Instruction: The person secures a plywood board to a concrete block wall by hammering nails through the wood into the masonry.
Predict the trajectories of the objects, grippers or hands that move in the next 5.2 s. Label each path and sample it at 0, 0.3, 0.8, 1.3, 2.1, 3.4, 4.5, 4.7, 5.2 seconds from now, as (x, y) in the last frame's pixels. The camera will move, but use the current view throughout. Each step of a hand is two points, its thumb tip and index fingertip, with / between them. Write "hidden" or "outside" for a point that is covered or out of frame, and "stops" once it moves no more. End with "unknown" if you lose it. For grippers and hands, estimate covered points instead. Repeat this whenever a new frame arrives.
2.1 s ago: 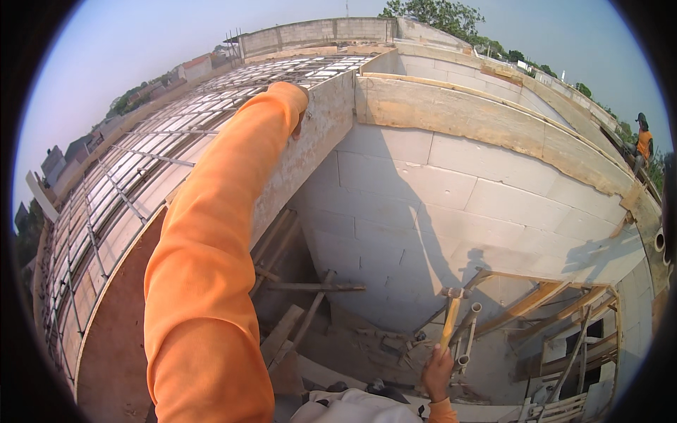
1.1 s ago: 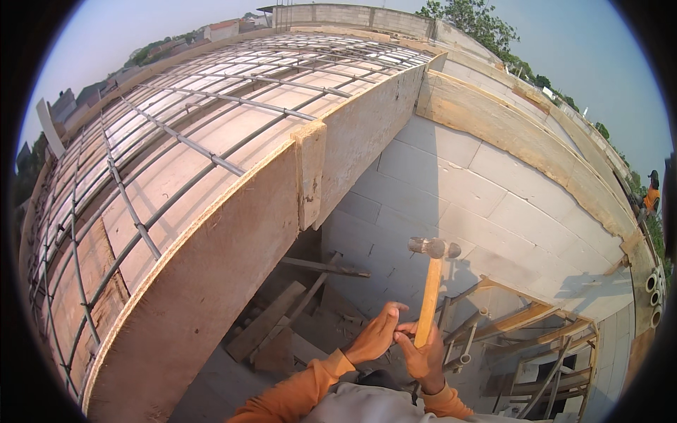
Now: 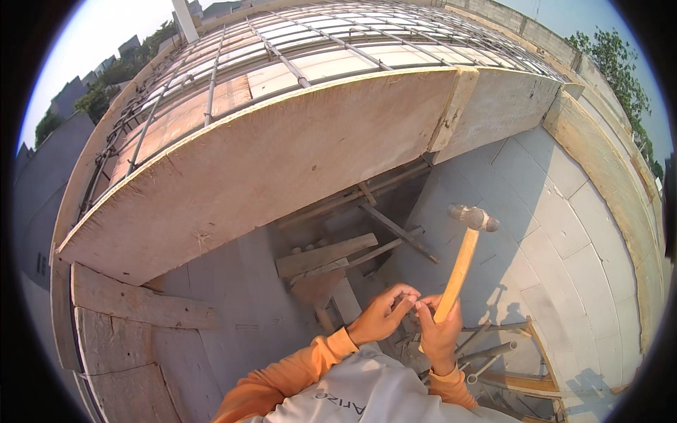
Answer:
ball-peen hammer with wooden handle: (463, 257) (459, 255) (472, 247) (404, 267) (411, 255) (434, 260) (433, 253) (426, 234) (431, 247)
single steel nail: hidden (409, 310) (408, 291) (209, 238) (220, 192) hidden hidden hidden hidden
left hand: (411, 299)/(415, 296) (407, 314)/(410, 304) (399, 308)/(402, 295) (230, 231)/(215, 242) (231, 182)/(212, 198) (378, 158)/(396, 153) (385, 154)/(400, 147) (383, 157)/(397, 148) (386, 162)/(397, 149)
right hand: (419, 304)/(431, 302) (415, 308)/(428, 305) (415, 299)/(427, 295) (393, 288)/(393, 273) (370, 246)/(376, 233) (407, 269)/(416, 263) (412, 256)/(420, 234) (409, 252)/(417, 232) (409, 247)/(413, 238)

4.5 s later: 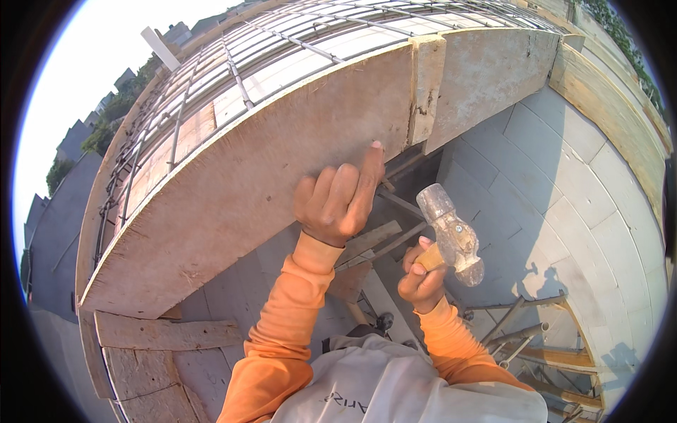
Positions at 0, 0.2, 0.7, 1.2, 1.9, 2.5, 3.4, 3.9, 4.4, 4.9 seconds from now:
ball-peen hammer with wooden handle: (436, 254) (427, 232) (435, 247) (430, 220) (441, 238) (436, 215) (388, 254) (406, 244) (409, 220) (457, 248)
single steel nail: hidden hidden hidden (380, 155) hidden hidden hidden (366, 143) stops
left hand: (362, 156)/(373, 147) (360, 160)/(369, 149) (365, 165)/(369, 151) (364, 163)/(369, 150) (365, 162)/(366, 150) (358, 167)/(365, 150) (320, 130)/(256, 103) (320, 125)/(253, 94) (336, 129)/(271, 86) (340, 124)/(280, 78)
right hand: (414, 260)/(420, 235) (410, 254)/(418, 231) (411, 249)/(415, 238) (414, 246)/(417, 241) (411, 246)/(413, 231) (414, 244)/(415, 228) (399, 268)/(375, 270) (395, 274)/(379, 268) (393, 252)/(402, 230) (399, 259)/(406, 244)

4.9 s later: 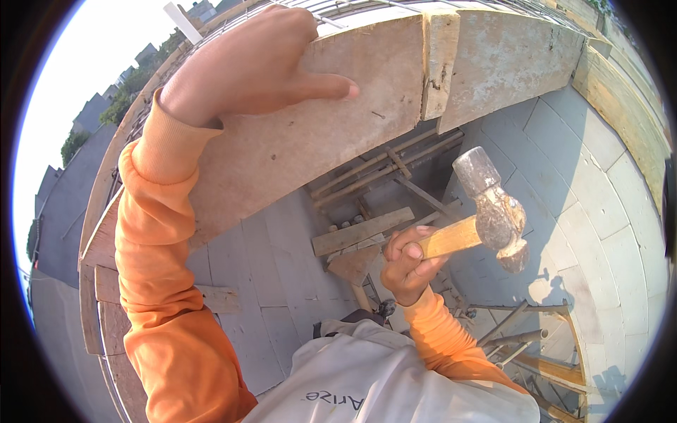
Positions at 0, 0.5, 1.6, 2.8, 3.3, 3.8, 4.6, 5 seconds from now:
ball-peen hammer with wooden handle: (463, 234) (426, 201) (485, 224) (408, 183) (422, 191) (477, 223) (484, 251) (438, 213)
left hand: (350, 92)/(293, 47) (350, 93)/(296, 42) (349, 93)/(295, 50) (350, 90)/(298, 57) (353, 88)/(292, 57) (366, 81)/(283, 68) (377, 57)/(294, 65) (358, 81)/(275, 57)
right hand: (402, 238)/(411, 224) (393, 224)/(397, 220) (415, 236)/(411, 235) (398, 222)/(398, 225) (400, 219)/(399, 221) (422, 235)/(413, 235) (406, 224)/(402, 223) (392, 201)/(392, 205)

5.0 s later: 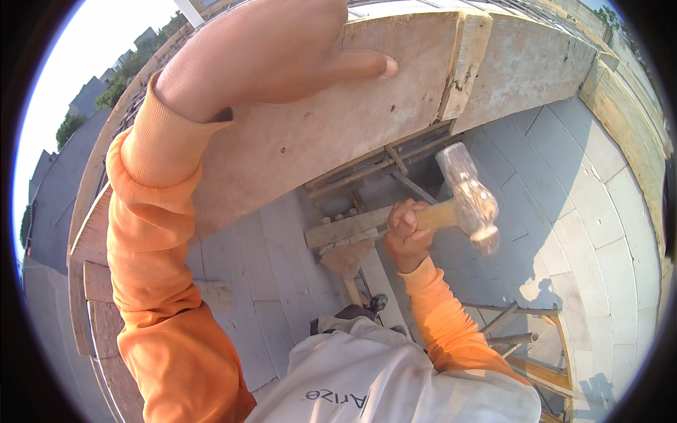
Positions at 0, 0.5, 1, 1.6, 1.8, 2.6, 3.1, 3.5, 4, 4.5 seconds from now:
ball-peen hammer with wooden handle: (444, 215) (436, 195) (445, 268) (437, 296) (433, 294) (432, 286) (416, 280) (433, 293) (462, 282) (450, 264)
left hand: (380, 74)/(291, 41) (381, 68)/(304, 53) (148, 75)/(129, 82) (77, 220)/(85, 220) (70, 210)/(86, 209) (68, 214)/(95, 210) (71, 214)/(95, 206) (59, 254)/(75, 231) (409, 259)/(415, 256) (431, 279)/(434, 269)
right hand: (398, 200)/(397, 204) (409, 220)/(408, 219) (440, 284)/(441, 289) (434, 310)/(437, 315) (431, 307)/(433, 312) (430, 298)/(434, 304) (420, 297)/(422, 304) (431, 308)/(433, 312) (443, 309)/(449, 312) (424, 301)/(433, 292)

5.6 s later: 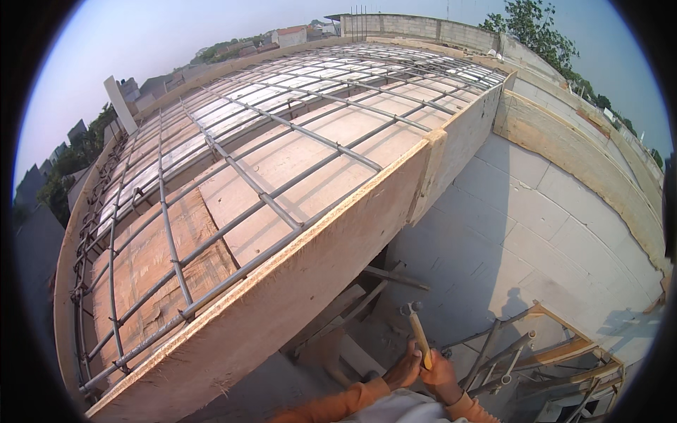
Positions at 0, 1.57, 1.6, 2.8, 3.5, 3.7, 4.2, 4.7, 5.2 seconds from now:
ball-peen hammer with wooden handle: (419, 332) (484, 358) (486, 357) (490, 358) (501, 352) (508, 345) (499, 352) (492, 353) (505, 350)
small bunch of nails: hidden hidden hidden (462, 387) (463, 376) (469, 366) (466, 367) (466, 371) (466, 375)
left hand: (417, 348)/(418, 339) (450, 388)/(451, 389) (453, 389)/(453, 390) (459, 389)/(460, 388) (458, 374)/(458, 372) (463, 370)/(465, 364) (466, 363)/(467, 361) (460, 365)/(461, 365) (462, 378)/(466, 379)
right hand: (416, 365)/(425, 358) (468, 388)/(472, 387) (470, 388)/(473, 387) (472, 385)/(479, 380) (478, 373)/(483, 370) (482, 365)/(487, 362) (475, 363)/(481, 361) (466, 369)/(474, 368) (476, 378)/(477, 374)

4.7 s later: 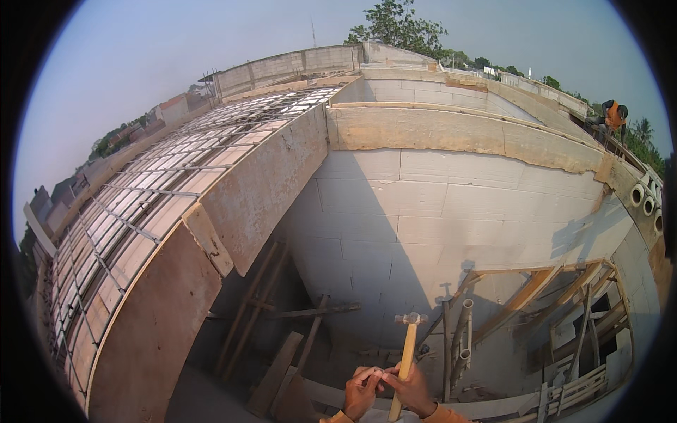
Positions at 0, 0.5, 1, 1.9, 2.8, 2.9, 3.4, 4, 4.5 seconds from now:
ball-peen hammer with wooden handle: (408, 349) (412, 344) (419, 346) (416, 349) (402, 334) (400, 334) (386, 339) (388, 349) (436, 365)
small bunch of nails: (387, 375) (387, 379) (394, 383) hidden hidden hidden hidden (371, 388) (220, 306)
left hand: (381, 371)/(385, 370) (387, 382)/(395, 381) (392, 386)/(399, 387) (393, 382)/(397, 385) (384, 375)/(390, 379) (383, 372)/(389, 376) (381, 387)/(387, 392) (367, 392)/(372, 393) (221, 296)/(222, 285)
right hand: (387, 373)/(398, 369) (394, 380)/(395, 375) (396, 377)/(410, 373) (398, 380)/(409, 375) (390, 369)/(399, 362) (386, 368)/(396, 361) (378, 377)/(386, 368) (377, 379)/(385, 375) (429, 380)/(431, 383)

